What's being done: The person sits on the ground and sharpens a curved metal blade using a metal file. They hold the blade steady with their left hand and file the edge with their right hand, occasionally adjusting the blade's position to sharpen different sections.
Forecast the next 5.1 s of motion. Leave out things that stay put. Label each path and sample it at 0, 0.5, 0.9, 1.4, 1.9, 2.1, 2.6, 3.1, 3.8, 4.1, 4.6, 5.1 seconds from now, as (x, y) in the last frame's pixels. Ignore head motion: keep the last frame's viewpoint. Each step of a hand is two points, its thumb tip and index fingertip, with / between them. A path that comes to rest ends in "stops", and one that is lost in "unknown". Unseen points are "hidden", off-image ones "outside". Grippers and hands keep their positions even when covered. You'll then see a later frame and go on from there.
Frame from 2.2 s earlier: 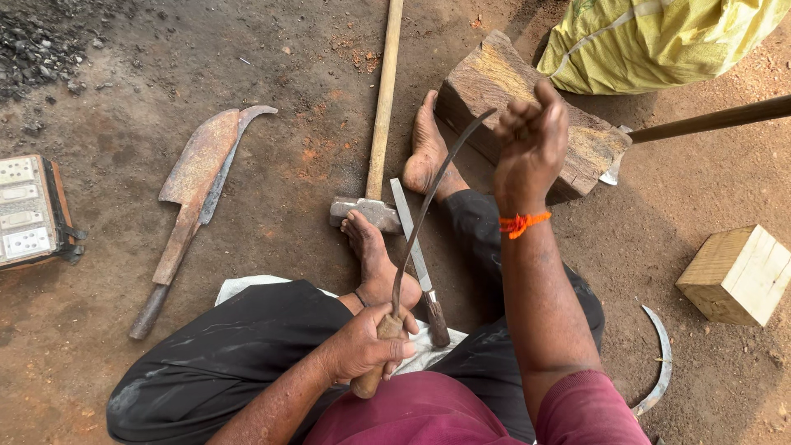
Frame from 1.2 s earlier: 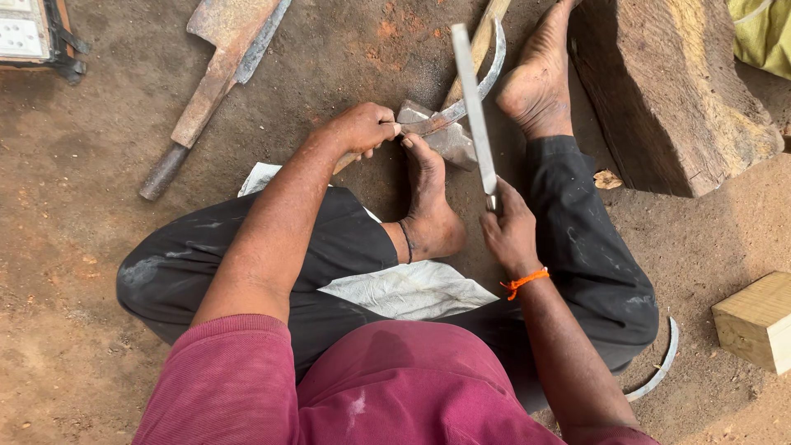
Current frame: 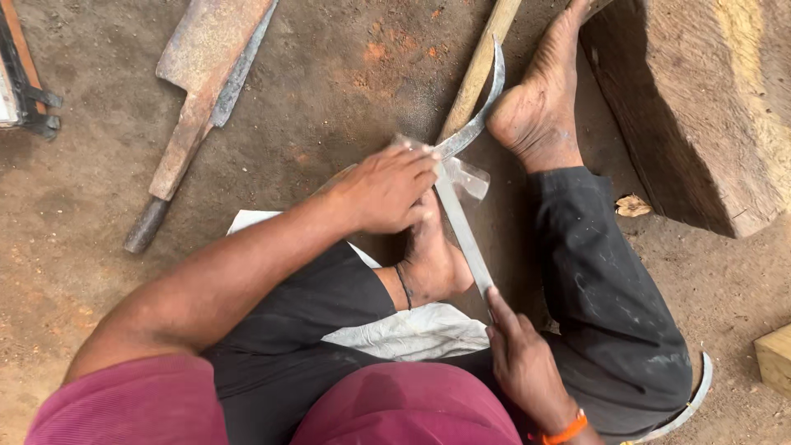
curved sickle with wooden handle: (455, 145) (455, 145) (451, 157) (461, 139) (461, 139) (461, 139) (461, 139) (461, 139) (461, 139) (382, 179) (342, 167) (342, 167)
long flat metal file: (465, 235) (463, 248) (452, 142) (452, 214) (464, 181) (460, 184) (466, 181) (456, 177) (452, 141) (430, 152) (461, 242) (463, 231)
left hand: (422, 181)/(423, 150) (431, 187)/(432, 150) (418, 145)/(399, 110) (421, 191)/(419, 149) (433, 151)/(423, 127) (429, 154)/(427, 117) (440, 149)/(443, 105) (429, 149)/(427, 109) (426, 130)/(414, 90) (371, 148)/(358, 141) (430, 184)/(436, 153) (426, 187)/(434, 150)
right hand: (490, 309)/(493, 266) (484, 310)/(485, 264) (484, 209)/(484, 172) (473, 294)/(478, 252) (487, 280)/(490, 236) (485, 276)/(485, 232) (489, 270)/(481, 225) (482, 267)/(471, 220) (495, 223)/(485, 180) (469, 233)/(461, 189) (493, 313)/(485, 263) (495, 320)/(486, 271)

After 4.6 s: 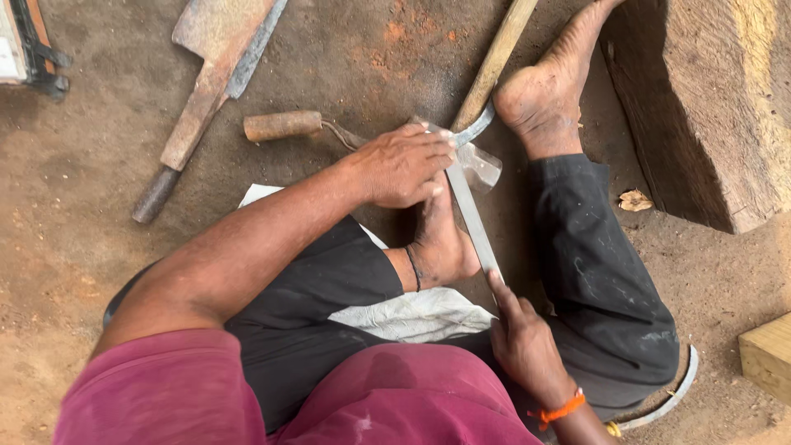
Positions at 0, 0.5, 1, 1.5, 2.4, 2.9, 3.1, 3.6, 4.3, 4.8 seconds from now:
long flat metal file: (472, 222) (469, 215) (466, 216) (473, 221) (481, 203) (477, 209) (467, 133) (459, 131) (479, 161) (456, 93)
left hand: (438, 166)/(444, 135) (432, 170)/(441, 133) (428, 161)/(428, 128) (448, 163)/(444, 118) (428, 145)/(441, 120) (440, 154)/(441, 128) (444, 93)/(444, 63) (443, 100)/(438, 58) (437, 101)/(433, 96) (416, 77)/(404, 44)
right hand: (494, 296)/(490, 246) (494, 303)/(489, 255) (493, 300)/(487, 248) (493, 286)/(487, 239) (500, 288)/(500, 234) (503, 288)/(499, 240) (503, 236)/(500, 189) (492, 229)/(482, 183) (507, 269)/(499, 217) (495, 190)/(485, 138)

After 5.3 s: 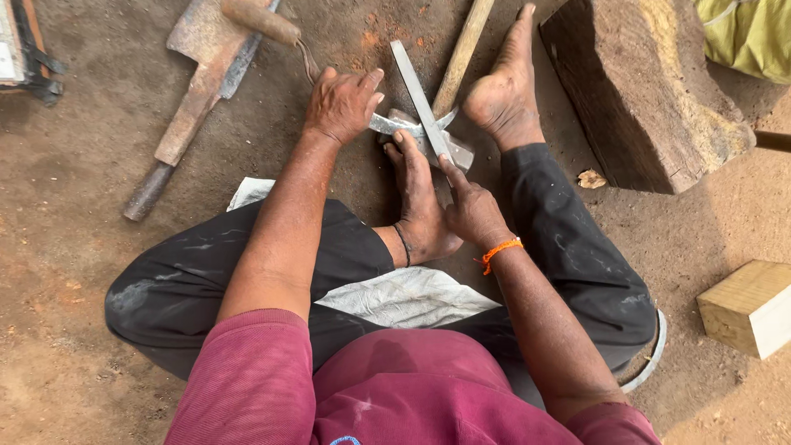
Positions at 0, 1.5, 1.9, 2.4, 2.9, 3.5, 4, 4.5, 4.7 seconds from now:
curved sickle with wooden handle: (374, 121) (353, 121) (353, 121) (353, 121) (353, 121) (367, 130) (372, 133) stops
long flat metal file: (424, 111) (454, 202) (450, 196) (449, 199) (436, 184) (416, 104) (425, 102) (427, 95) (451, 185)
left hand: (380, 103)/(378, 78) (427, 164)/(421, 128) (429, 160)/(413, 127) (425, 153)/(411, 118) (326, 68)/(302, 52) (324, 77)/(340, 75) (330, 82)/(341, 84) (333, 83)/(335, 85) (335, 86)/(340, 90)
right hand: (454, 213)/(446, 164) (480, 281)/(469, 234) (478, 282)/(468, 232) (479, 273)/(469, 227) (465, 252)/(464, 214) (449, 197)/(449, 159) (460, 189)/(459, 160) (459, 186)/(455, 154) (473, 253)/(467, 218)

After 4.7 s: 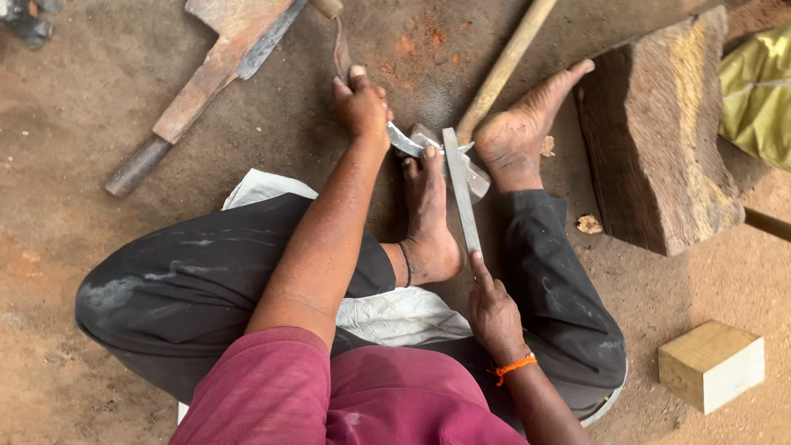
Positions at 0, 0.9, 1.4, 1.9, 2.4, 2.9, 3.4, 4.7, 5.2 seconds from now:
curved sickle with wooden handle: (392, 132) (388, 127) (398, 128) (406, 129) (395, 133) (397, 131) (407, 126) (424, 112) (485, 68)
long flat metal file: (462, 198) (452, 156) (458, 169) (469, 106) (451, 116) (467, 106) (461, 101) (518, 164) (592, 193)
left hand: (356, 67)/(359, 72) (357, 60)/(360, 65) (362, 57)/(369, 63) (376, 53)/(377, 65) (364, 52)/(366, 61) (362, 56)/(363, 61) (375, 49)/(380, 53) (465, 138)/(471, 109) (520, 31)/(510, 27)
right hand: (473, 272)/(474, 235) (471, 249)/(474, 214) (469, 251)/(473, 216) (473, 206)/(482, 174) (470, 217)/(474, 185) (476, 203)/(480, 171) (475, 210)/(478, 176) (497, 236)/(536, 210) (539, 265)/(576, 241)

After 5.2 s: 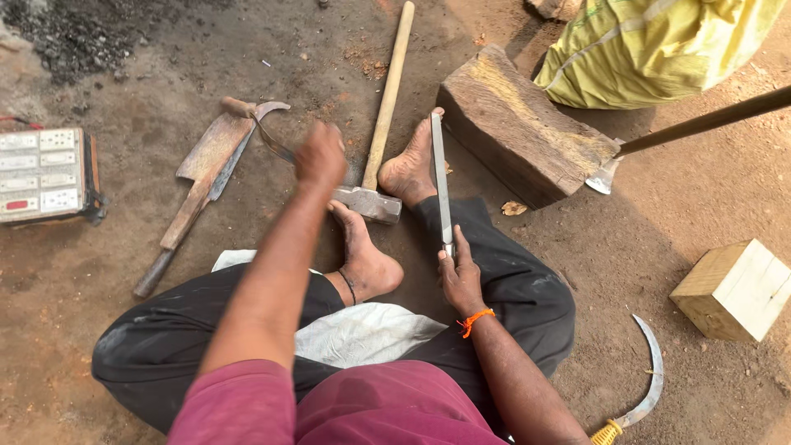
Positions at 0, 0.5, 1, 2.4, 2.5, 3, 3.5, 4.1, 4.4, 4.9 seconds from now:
curved sickle with wooden handle: (282, 150) (355, 134) (359, 176) (344, 142) stops
long flat metal file: (442, 192) (466, 201) (380, 205) (386, 209) (389, 234) (384, 244) (380, 244) (369, 210) (380, 213) (391, 223)
left hand: (332, 133)/(331, 134) (279, 144)/(278, 137) (321, 216)/(320, 213) (363, 198)/(362, 182) (365, 219)/(364, 196) (358, 218)/(355, 204) (354, 219)/(349, 202) (354, 201)/(341, 175) (358, 202)/(351, 185) (361, 211)/(359, 198)
right hand: (443, 256)/(460, 228) (452, 269)/(473, 241) (407, 259)/(411, 224) (407, 253)/(401, 223) (413, 275)/(405, 244) (408, 281)/(400, 252) (404, 287)/(394, 255) (408, 261)/(396, 234) (406, 260)/(396, 232) (416, 260)/(406, 231)

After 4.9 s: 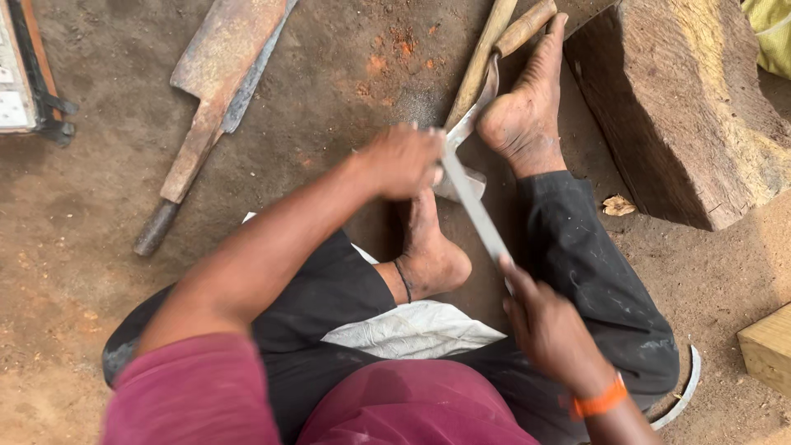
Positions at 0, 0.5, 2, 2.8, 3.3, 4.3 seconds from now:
curved sickle with wooden handle: (467, 122) (455, 119) (469, 90) (469, 90) (469, 90) (462, 53)
long flat metal file: (477, 213) (480, 135) (474, 192) (460, 137) (443, 138) (486, 180)
left hand: (434, 170)/(434, 144) (407, 137)/(419, 128) (424, 154)/(437, 135) (428, 107)/(432, 82) (419, 105)/(415, 90) (444, 147)/(437, 136)
right hand: (505, 295)/(502, 248) (504, 238)/(521, 191) (508, 276)/(508, 236) (495, 218)/(493, 186) (474, 225)/(471, 191) (502, 275)/(519, 232)

